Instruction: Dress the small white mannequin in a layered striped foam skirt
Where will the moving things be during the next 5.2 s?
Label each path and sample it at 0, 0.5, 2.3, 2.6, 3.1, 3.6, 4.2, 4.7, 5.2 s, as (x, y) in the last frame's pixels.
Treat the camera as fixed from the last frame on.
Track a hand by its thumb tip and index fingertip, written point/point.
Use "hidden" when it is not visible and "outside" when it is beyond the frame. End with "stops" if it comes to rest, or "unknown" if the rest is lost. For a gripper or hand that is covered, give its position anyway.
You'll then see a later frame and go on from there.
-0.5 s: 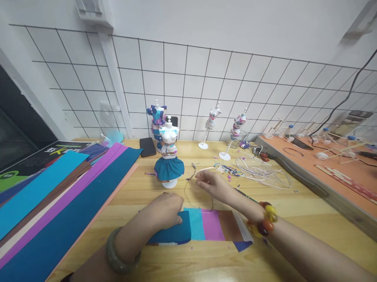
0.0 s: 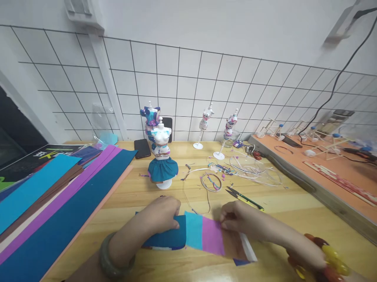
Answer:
dark teal foam rectangle: (166, 235) (166, 235) (163, 233) (162, 232) (164, 236) (167, 238) (170, 237) (174, 229) (174, 229)
multicolored striped foam strip: (220, 237) (262, 219) (302, 242) (281, 278) (235, 252) (229, 256) (237, 245) stops
thin white tape strip: (190, 174) (190, 174) (190, 174) (190, 174) (190, 174) (190, 174) (190, 174) (186, 182) (187, 183)
left hand: (176, 227)/(176, 217) (175, 226)/(176, 218) (226, 280)/outside (177, 240)/(182, 223) (182, 242)/(185, 225) (180, 236)/(187, 226) (187, 228)/(183, 223) (192, 209)/(190, 204) (198, 208)/(196, 214)
right hand: (226, 223)/(224, 225) (250, 201)/(241, 194) (293, 215)/(283, 209) (248, 237)/(240, 230) (236, 229)/(233, 235) (219, 234)/(215, 238) (221, 204)/(212, 208) (213, 190)/(206, 188) (212, 194)/(210, 195)

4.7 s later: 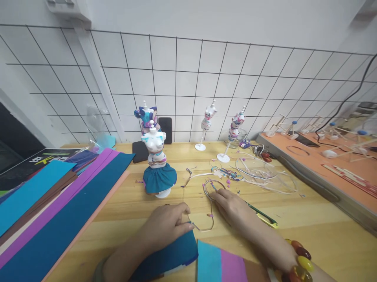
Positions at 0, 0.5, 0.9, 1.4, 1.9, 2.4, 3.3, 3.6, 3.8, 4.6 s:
thin white tape strip: (184, 197) (186, 197) (200, 206) (202, 208) (200, 204) (200, 186) (205, 214) (205, 217) (203, 215) (201, 214)
left hand: (192, 226)/(190, 218) (198, 225)/(197, 231) (187, 206)/(188, 211) (186, 201)/(187, 207) (183, 202)/(184, 207) (187, 202)/(190, 196) (198, 218)/(202, 222) (197, 214)/(191, 234) (193, 207)/(190, 230) (188, 218)/(191, 217)
right hand: (216, 201)/(209, 197) (216, 205)/(213, 206) (221, 200)/(220, 205) (218, 211)/(220, 213) (219, 213)/(218, 212) (213, 207)/(216, 212) (210, 217)/(207, 219) (211, 215)/(204, 214) (213, 212)/(210, 212) (215, 207)/(214, 212)

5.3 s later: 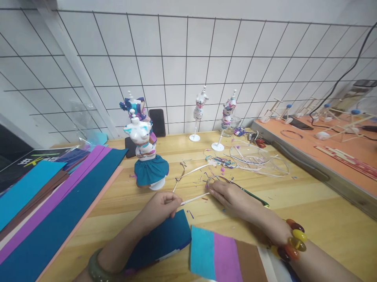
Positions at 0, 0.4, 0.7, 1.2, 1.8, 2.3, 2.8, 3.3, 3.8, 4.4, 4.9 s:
dark teal foam rectangle: (160, 241) (160, 241) (160, 241) (160, 241) (160, 241) (159, 242) (167, 241) (188, 241) (196, 247) (198, 247) (201, 246)
thin white tape strip: (191, 201) (188, 196) (184, 196) (181, 208) (183, 181) (199, 170) (193, 176) (188, 188) (189, 204) stops
left hand: (183, 199)/(179, 211) (180, 198)/(178, 204) (180, 199)/(179, 205) (185, 210)/(188, 215) (184, 207)/(179, 204) (179, 217)/(176, 221) (190, 204)/(182, 207) (193, 200)/(192, 202) (199, 205)/(201, 207) (195, 205)/(202, 209) (196, 207)/(197, 217)
right hand: (211, 192)/(209, 196) (212, 190)/(205, 189) (207, 205)/(206, 211) (190, 211)/(183, 211) (201, 187)/(203, 199) (205, 182)/(199, 188) (201, 189)/(199, 194) (203, 195)/(207, 199) (197, 208)/(196, 209) (199, 207)/(194, 204) (199, 206)/(194, 204)

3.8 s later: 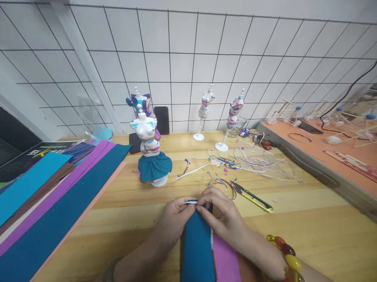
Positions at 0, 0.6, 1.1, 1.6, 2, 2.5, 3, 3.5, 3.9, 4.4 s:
dark teal foam rectangle: (198, 244) (199, 245) (203, 244) (202, 244) (202, 244) (198, 243) (189, 240) (183, 234) stops
thin white tape strip: (191, 202) (191, 203) (191, 202) (190, 201) (188, 200) (187, 199) (184, 197) (182, 192) stops
left hand: (202, 204)/(203, 206) (198, 203)/(205, 207) (198, 205)/(199, 215) (196, 200)/(191, 217) (195, 199)/(187, 217) (193, 198)/(189, 214) (190, 195)/(189, 212) (181, 190)/(180, 207) stops
right hand: (200, 207)/(198, 207) (201, 206)/(196, 202) (201, 205)/(197, 202) (201, 205)/(198, 201) (201, 205)/(197, 201) (201, 204)/(196, 201) (202, 202)/(195, 199) (203, 198)/(198, 189) (204, 197)/(198, 189) (202, 198)/(194, 197)

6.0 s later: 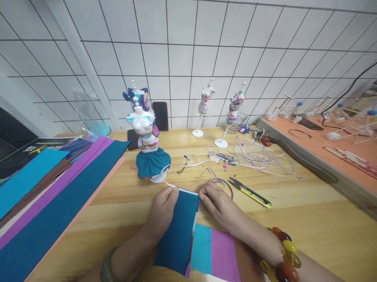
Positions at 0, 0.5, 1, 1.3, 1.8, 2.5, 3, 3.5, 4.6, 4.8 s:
dark teal foam rectangle: (178, 230) (178, 230) (178, 231) (178, 230) (179, 232) (178, 234) (182, 243) (181, 247) (183, 240) (183, 239)
thin white tape strip: (179, 189) (179, 189) (180, 189) (181, 189) (181, 190) (181, 191) (180, 185) (183, 188) (188, 187) (189, 186)
left hand: (180, 187)/(177, 202) (184, 188)/(185, 195) (184, 188)/(184, 193) (183, 187)/(183, 191) (185, 188)/(186, 195) (192, 199)/(194, 196) (195, 205)/(196, 211) (193, 211)/(203, 208) (190, 196)/(191, 203) (189, 194)/(191, 203)
right hand: (201, 194)/(202, 203) (201, 194)/(203, 203) (199, 195)/(200, 203) (204, 189)/(199, 190) (198, 195)/(193, 192) (200, 198)/(194, 193) (196, 213)/(183, 200) (194, 217)/(187, 188) (195, 199)/(193, 195) (196, 198)/(193, 195)

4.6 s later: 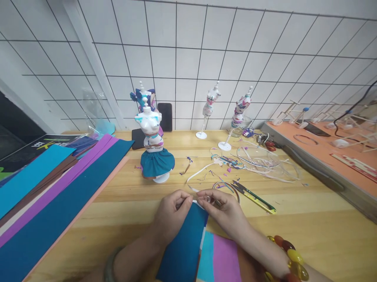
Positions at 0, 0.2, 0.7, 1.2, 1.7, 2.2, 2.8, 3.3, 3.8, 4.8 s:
dark teal foam rectangle: (186, 241) (186, 240) (186, 240) (177, 228) (175, 221) (173, 221) (171, 224) (173, 232) (175, 226) (187, 232)
thin white tape strip: (192, 188) (192, 188) (192, 189) (196, 192) (206, 185) (202, 180) (199, 185) (203, 187) (202, 179) (202, 179)
yellow and black thread snips: (254, 197) (254, 197) (254, 197) (254, 197) (254, 197) (254, 197) (254, 197) (254, 197) (243, 189) (221, 226)
left hand: (194, 197)/(194, 205) (193, 195)/(194, 204) (194, 196)/(193, 203) (182, 184)/(179, 192) (176, 180)/(175, 185) (176, 180)/(176, 185) (180, 181)/(177, 188) (184, 186)/(182, 194) (179, 184)/(177, 189) (178, 192)/(179, 196)
right hand: (199, 200)/(196, 197) (199, 200)/(196, 197) (200, 199)/(197, 196) (207, 193)/(203, 192) (225, 188)/(217, 185) (223, 188)/(215, 180) (206, 236)/(210, 235) (200, 192)/(204, 204) (248, 194)/(243, 198) (210, 203)/(206, 216)

